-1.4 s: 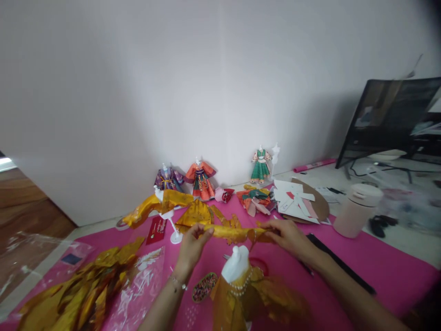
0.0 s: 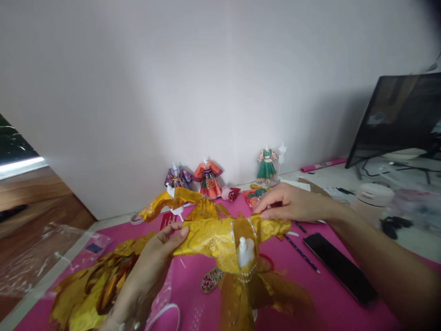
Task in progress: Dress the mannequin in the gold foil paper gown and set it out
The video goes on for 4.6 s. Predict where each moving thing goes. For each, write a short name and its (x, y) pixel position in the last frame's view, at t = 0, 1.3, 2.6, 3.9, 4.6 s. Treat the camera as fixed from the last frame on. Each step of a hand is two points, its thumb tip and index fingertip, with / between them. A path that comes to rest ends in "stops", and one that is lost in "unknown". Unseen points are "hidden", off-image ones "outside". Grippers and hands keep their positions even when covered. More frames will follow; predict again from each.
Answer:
gold foil long-sleeved gown: (231, 239) (231, 267) (242, 270) (249, 275) (244, 277)
right hand: (261, 216)/(254, 221) (256, 233)/(248, 235) (257, 236)/(249, 235) (252, 269)/(241, 246) (239, 243)/(239, 242)

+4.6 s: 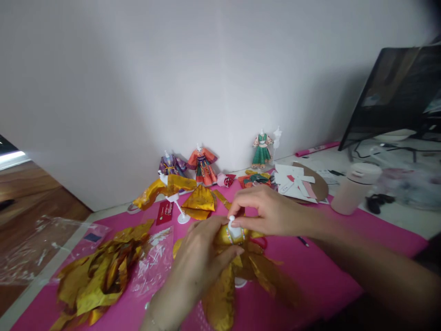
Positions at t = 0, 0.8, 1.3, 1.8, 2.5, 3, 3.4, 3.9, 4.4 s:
white mannequin with pearl-trimmed gold skirt: (235, 238) (230, 241) stops
left hand: (236, 248)/(234, 227) (230, 245)/(231, 236) (227, 246)/(228, 235) (228, 250)/(230, 234) (235, 257)/(229, 227) (237, 257)/(233, 228) (239, 257)/(235, 224) (223, 251)/(232, 225) (231, 250)/(230, 226)
right hand: (231, 223)/(230, 222) (260, 221)/(253, 227) (254, 259)/(255, 260) unknown

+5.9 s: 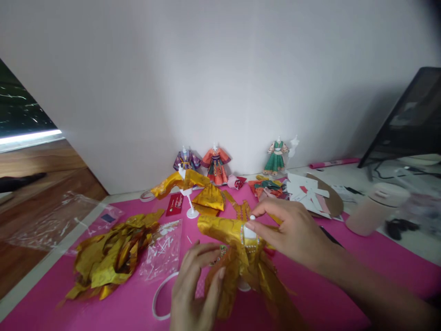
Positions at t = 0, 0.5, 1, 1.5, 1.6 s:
gold foil long-sleeved gown: (245, 250) (246, 238) (251, 242) (255, 256) (255, 255)
white mannequin with pearl-trimmed gold skirt: (251, 241) (254, 229) (263, 234) (265, 250) (266, 249)
right hand: (253, 220)/(254, 223) (256, 207)/(257, 214) (265, 213)/(264, 221) (263, 236)/(263, 241) (265, 235)/(265, 241)

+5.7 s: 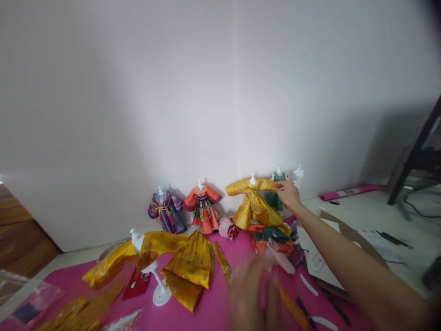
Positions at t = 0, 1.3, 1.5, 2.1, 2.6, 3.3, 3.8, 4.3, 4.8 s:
left hand: (270, 253)/(265, 240) (248, 186)/(245, 181) (250, 186)/(248, 181) stops
right hand: (272, 185)/(274, 181) (252, 182)/(252, 178) (253, 183)/(252, 178) (258, 189)/(259, 184) (255, 197)/(255, 192) (254, 196)/(254, 190) (254, 195)/(255, 191) (256, 184)/(257, 178) (255, 185)/(256, 180)

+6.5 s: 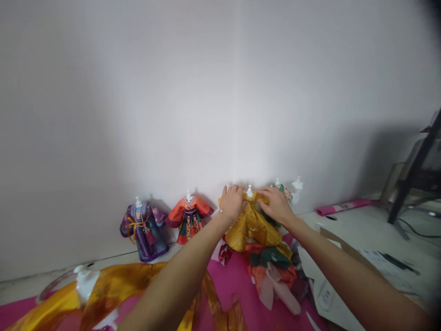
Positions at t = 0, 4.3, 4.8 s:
gold foil long-sleeved gown: (251, 222) (257, 239) (257, 239)
white mannequin with pearl-trimmed gold skirt: (249, 202) (256, 220) (256, 220)
right hand: (255, 198)/(255, 192) outside outside

